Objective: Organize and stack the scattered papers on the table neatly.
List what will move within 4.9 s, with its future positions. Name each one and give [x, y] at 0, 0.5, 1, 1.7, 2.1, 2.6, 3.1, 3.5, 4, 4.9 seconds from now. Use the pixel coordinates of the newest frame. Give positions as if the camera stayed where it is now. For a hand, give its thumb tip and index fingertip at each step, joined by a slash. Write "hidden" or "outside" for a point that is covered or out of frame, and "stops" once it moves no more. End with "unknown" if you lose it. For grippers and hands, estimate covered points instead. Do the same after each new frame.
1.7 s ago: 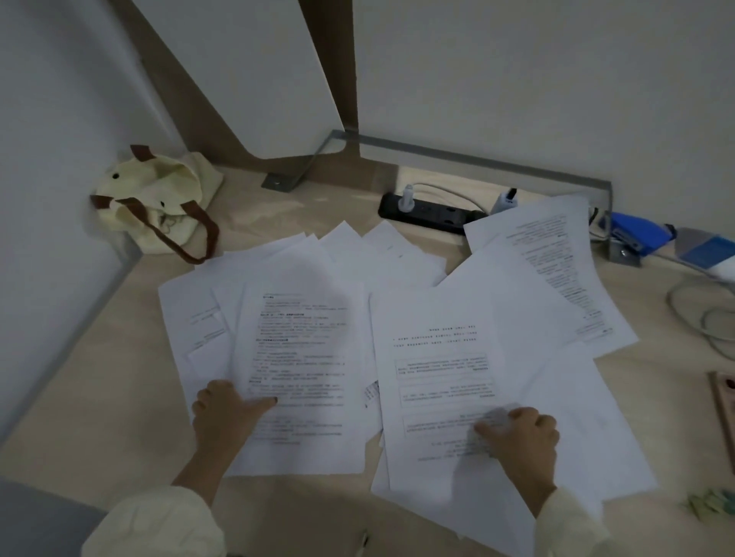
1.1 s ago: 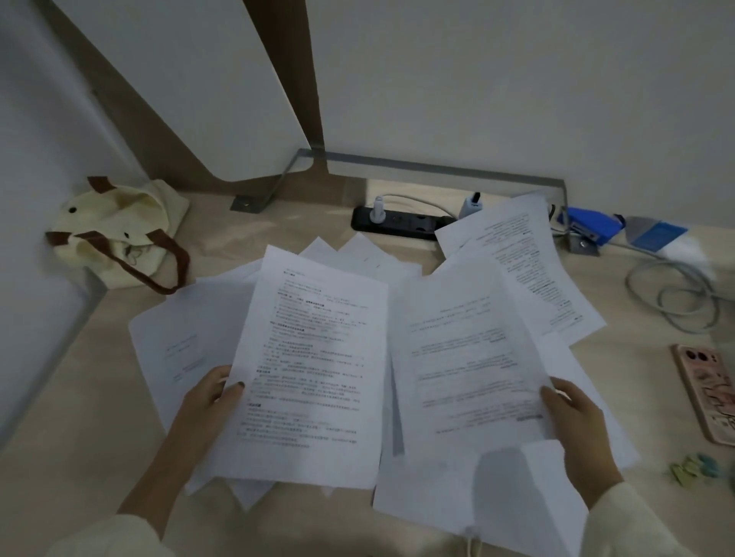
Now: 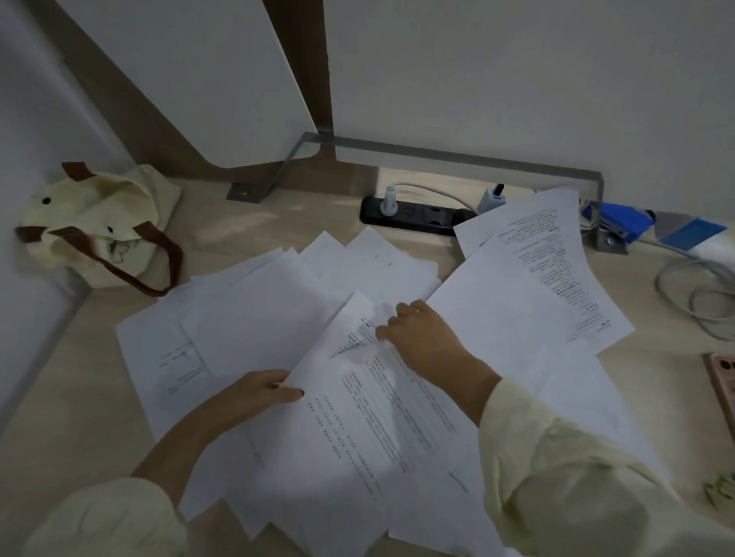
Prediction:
sheet with boxed text: [379, 419] [345, 395] [343, 385] [356, 399] [347, 444] [339, 449] hidden hidden hidden hidden
sheet with dense text: [500, 316] [500, 316] [491, 343] [437, 299] [408, 371] [405, 381] [377, 390] [369, 387] [367, 402] [324, 409]
sheet with dense text: hidden hidden hidden hidden [548, 409] [548, 409] [548, 409] [497, 399] [552, 363] [434, 449]
left hand: [305, 386]/[311, 382] [305, 379]/[309, 368] [290, 389]/[294, 371] [301, 409]/[318, 379] [307, 392]/[303, 389] [308, 398]/[308, 410] [311, 394]/[313, 408] [310, 395]/[305, 414] [295, 390]/[300, 404] [301, 380]/[309, 378]
right hand: [396, 331]/[375, 324] [481, 362]/[496, 334] [503, 386]/[506, 383] [478, 378]/[460, 348] [425, 431]/[410, 428] [507, 419]/[513, 404] [435, 459]/[429, 465] [511, 443]/[534, 439] [597, 430]/[587, 419] [465, 331]/[455, 325]

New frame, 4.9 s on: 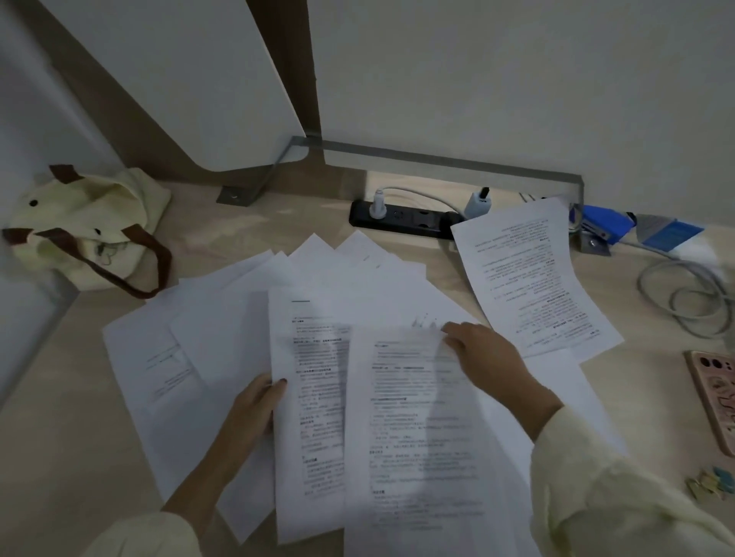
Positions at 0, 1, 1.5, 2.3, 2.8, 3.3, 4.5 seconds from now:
sheet with dense text: [416, 442] [390, 336] [401, 322] [400, 371] [404, 351] [415, 398] hidden
sheet with dense text: [531, 281] [532, 266] [534, 263] [533, 290] [537, 273] [441, 314] [404, 367]
left hand: [288, 380]/[296, 378] [328, 350]/[321, 343] [319, 352]/[326, 348] [310, 372]/[320, 371] [313, 369]/[323, 363] [315, 369]/[324, 371] [333, 376]/[328, 361]
right hand: [450, 330]/[441, 324] [458, 284]/[456, 274] [476, 289]/[483, 263] [471, 340]/[466, 324] [502, 327]/[505, 313] [477, 349]/[467, 358] [481, 351]/[466, 313]

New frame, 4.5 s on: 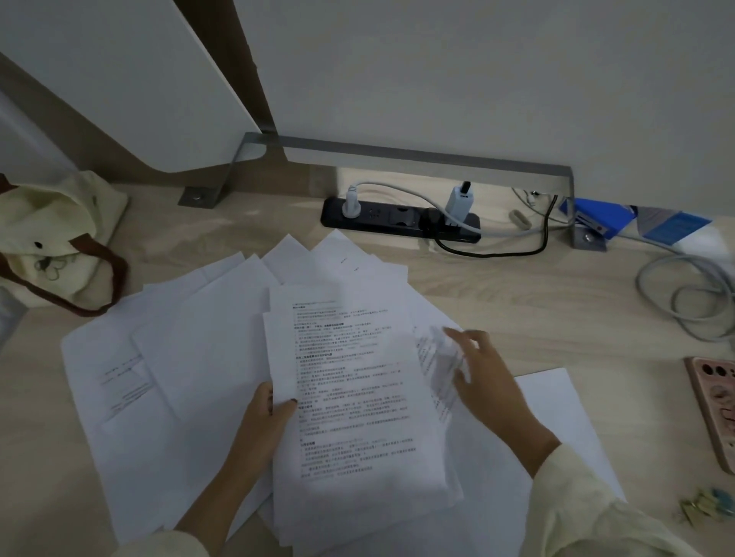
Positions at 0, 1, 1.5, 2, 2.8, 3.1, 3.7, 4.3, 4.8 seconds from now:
sheet with dense text: [356, 402] [347, 412] [351, 415] [343, 457] [327, 357] [327, 360] hidden hidden hidden
sheet with boxed text: [505, 471] [503, 529] [670, 409] [413, 427] [391, 465] [413, 455] [372, 450] [366, 435] [363, 440]
sheet with boxed text: hidden hidden outside outside outside outside outside [491, 534] [525, 531]
sheet with boxed text: [557, 425] [557, 425] [557, 425] [557, 425] [557, 425] [557, 425] [557, 425] [593, 533] outside
left hand: [297, 397]/[293, 379] [294, 413]/[292, 393] [291, 417]/[293, 396] [314, 431]/[317, 413] [311, 414]/[316, 411] [318, 430]/[322, 418] [323, 421]/[325, 406] [306, 404]/[301, 385] [303, 406]/[302, 386]
right hand: [460, 366]/[445, 324] [501, 460]/[509, 446] outside/[716, 388] [397, 476]/[385, 446] [492, 449]/[481, 446] [503, 427]/[482, 407] [423, 389]/[412, 370] [516, 437]/[531, 396] [587, 438]/[592, 441]

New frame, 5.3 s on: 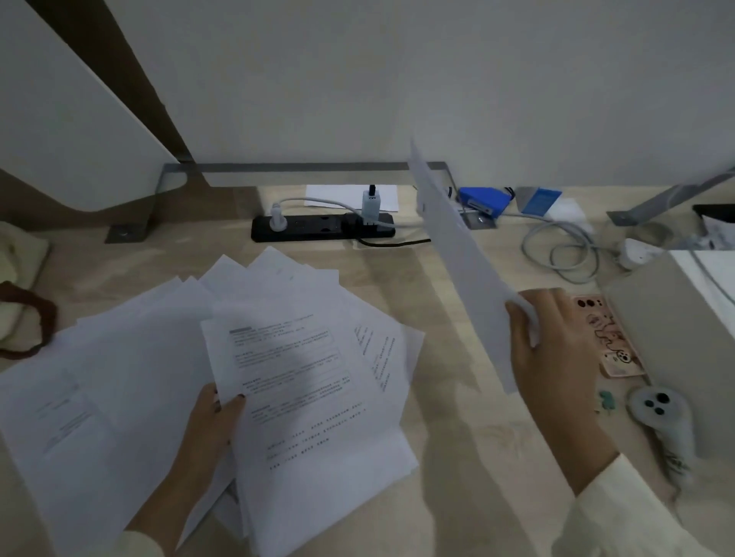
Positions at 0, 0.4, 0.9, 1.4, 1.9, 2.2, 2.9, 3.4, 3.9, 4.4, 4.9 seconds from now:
sheet with boxed text: [304, 408] [277, 430] [269, 440] [267, 435] [245, 441] [207, 431] hidden hidden hidden hidden hidden
sheet with boxed text: [465, 264] [357, 346] [342, 357] [312, 341] [320, 362] [274, 391] [236, 426] [244, 427] hidden hidden hidden
sheet with boxed text: [471, 276] [402, 339] [298, 322] [298, 322] [298, 322] [298, 322] [340, 355] [382, 320] [270, 420] [261, 392] [278, 364]
left hand: [246, 389]/[241, 373] [216, 411]/[213, 396] [206, 428]/[204, 415] [220, 427]/[214, 406] [215, 426]/[213, 406] [201, 419]/[206, 407] [200, 435]/[199, 415] [209, 440]/[204, 414] [175, 406]/[213, 404] [223, 408]/[220, 374] [226, 377]/[226, 330]
right hand: [517, 301]/[517, 309] [359, 415]/[360, 415] [332, 421]/[351, 376] [361, 369]/[358, 369] [403, 392]/[388, 386] [364, 425]/[341, 409] [406, 382]/[440, 353] [454, 323]/[452, 317] [362, 410]/[354, 410] [340, 382]/[359, 351] [373, 355]/[363, 327]

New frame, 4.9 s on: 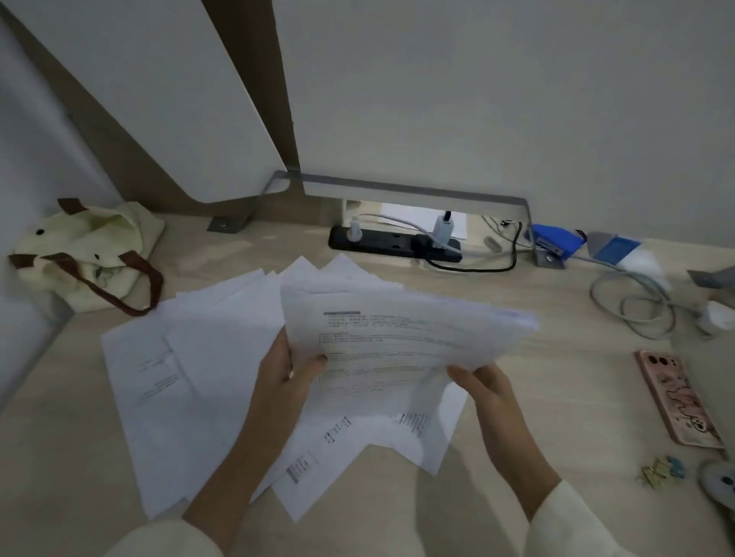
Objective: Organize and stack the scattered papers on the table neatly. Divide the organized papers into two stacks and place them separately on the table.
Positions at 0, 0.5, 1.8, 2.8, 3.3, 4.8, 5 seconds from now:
sheet with boxed text: [390, 350] [402, 349] [542, 422] stops
white printed sheet: [235, 356] [235, 356] [235, 356] [266, 365] [232, 370] [247, 401] [263, 456]
sheet with dense text: hidden hidden hidden hidden [319, 363] [334, 330] [312, 361]
left hand: [326, 357]/[330, 317] [346, 371]/[340, 340] [474, 415]/[477, 408] [290, 475]/[261, 440] [223, 402]/[230, 383] [249, 417]/[252, 404] [253, 412]/[253, 406]
right hand: [449, 366]/[443, 338] [454, 380]/[444, 364] [605, 439]/[597, 414] [346, 389]/[346, 397] [353, 398]/[378, 373] [331, 400]/[310, 402] [301, 439]/[291, 440]

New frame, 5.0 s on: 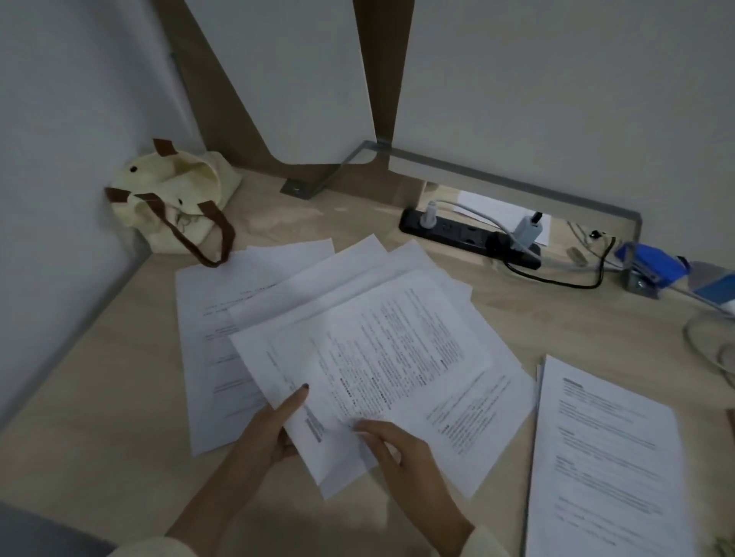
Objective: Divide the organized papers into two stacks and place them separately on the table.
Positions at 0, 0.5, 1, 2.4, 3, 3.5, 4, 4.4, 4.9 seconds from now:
white printed sheet: [310, 431] [296, 458] [308, 331] hidden hidden hidden hidden hidden hidden
sheet with dense text: [379, 350] [354, 378] [354, 428] [305, 400] [349, 389] [332, 440] [312, 412] [280, 393] hidden
sheet with boxed text: [322, 281] [322, 281] [322, 281] [337, 268] [415, 210] [379, 342] [423, 364] [383, 389] [329, 382]
sheet with dense text: [471, 408] [471, 408] [471, 408] [471, 408] [471, 408] [471, 408] [471, 408] [471, 408] [438, 373]
left hand: [314, 389]/[313, 382] [307, 403]/[310, 390] [295, 420]/[300, 401] [241, 380]/[239, 358] [292, 371]/[293, 351] [297, 393]/[299, 371] [277, 387]/[277, 367] [276, 380]/[278, 361] [267, 376]/[264, 359]
right hand: [360, 429]/[349, 427] [426, 404]/[437, 382] [405, 374]/[448, 311] [375, 344]/[383, 347] [459, 284]/[454, 294] [357, 439]/[353, 427] [458, 428]/[461, 419] [453, 399]/[445, 357] [468, 370]/[499, 347]

